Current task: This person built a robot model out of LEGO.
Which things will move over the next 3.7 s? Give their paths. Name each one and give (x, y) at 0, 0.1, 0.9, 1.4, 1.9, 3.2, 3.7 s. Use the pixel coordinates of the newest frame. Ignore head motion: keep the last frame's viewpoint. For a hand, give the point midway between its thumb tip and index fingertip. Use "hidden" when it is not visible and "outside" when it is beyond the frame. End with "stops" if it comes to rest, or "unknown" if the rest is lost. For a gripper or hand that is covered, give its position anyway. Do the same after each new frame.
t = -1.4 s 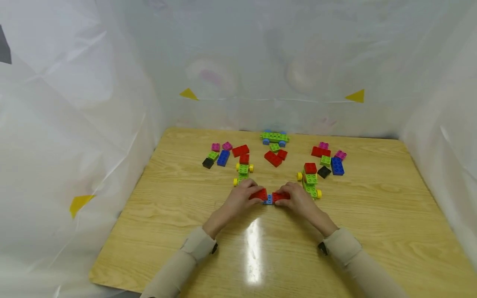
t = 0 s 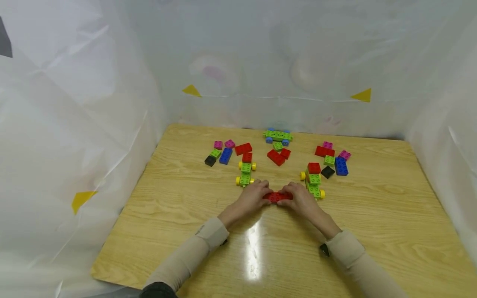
long red brick beam: (275, 197) (275, 197) (273, 197) (269, 199) (269, 199) (259, 164) (260, 165)
green cart with yellow wheels: (246, 171) (246, 171) (246, 171) (246, 171) (246, 173) (245, 183) (245, 184)
left hand: (275, 199) (274, 199) (272, 196) (247, 155) (252, 157) (251, 165) (252, 166)
right hand: (281, 198) (280, 199) (278, 199) (265, 200) (264, 199) (251, 165) (252, 166)

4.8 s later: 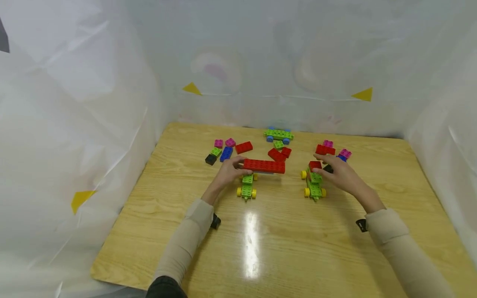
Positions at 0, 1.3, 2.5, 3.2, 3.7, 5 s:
long red brick beam: (265, 166) (275, 165) (277, 166) stops
green cart with yellow wheels: (247, 184) (257, 184) (259, 184) (259, 185) (259, 185) hidden
green cart with yellow wheels: (315, 180) (292, 187) (290, 188) stops
left hand: (253, 166) (261, 164) (265, 165) stops
right hand: (316, 162) (294, 167) (293, 164) (292, 168) stops

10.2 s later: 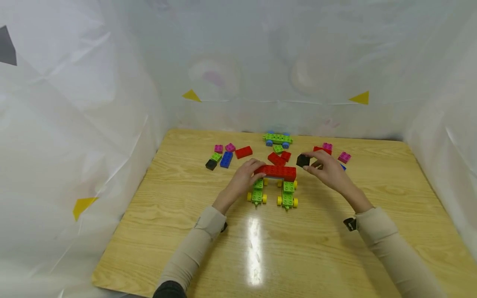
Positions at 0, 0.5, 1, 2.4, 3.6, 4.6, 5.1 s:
black square brick: (303, 161) (297, 169) (297, 168) (297, 169) (300, 171) (300, 171) (296, 174)
left hand: (268, 170) (268, 170) (268, 170) (267, 171) (272, 172) (218, 162) (217, 161)
right hand: (305, 163) (298, 170) (295, 169) (294, 171) (294, 172) (290, 172) (286, 173)

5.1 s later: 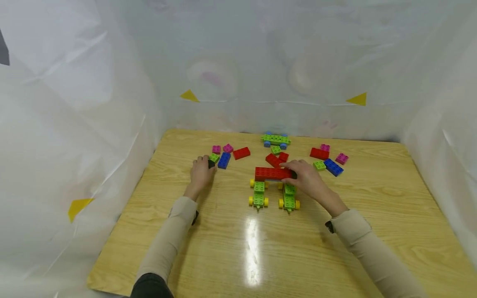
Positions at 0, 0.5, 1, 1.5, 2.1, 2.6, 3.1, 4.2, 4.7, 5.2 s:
black square brick: (211, 164) (214, 160) (252, 168) (254, 169) stops
left hand: (214, 161) (220, 161) (256, 167) (259, 169) (260, 170) stops

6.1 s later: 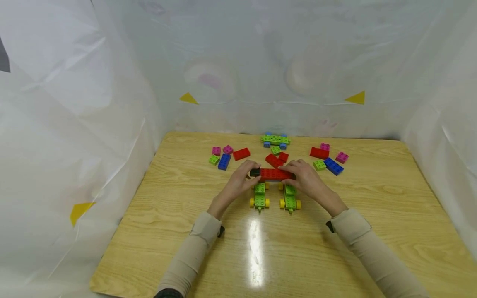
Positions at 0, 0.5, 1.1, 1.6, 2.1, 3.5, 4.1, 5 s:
lime green square brick: (214, 159) (214, 159) (214, 159) (214, 159) (214, 159) (216, 158) (215, 155) (268, 171)
left hand: (263, 172) (263, 172) (263, 173) (263, 173) (263, 173) (220, 157) (219, 153) (272, 172)

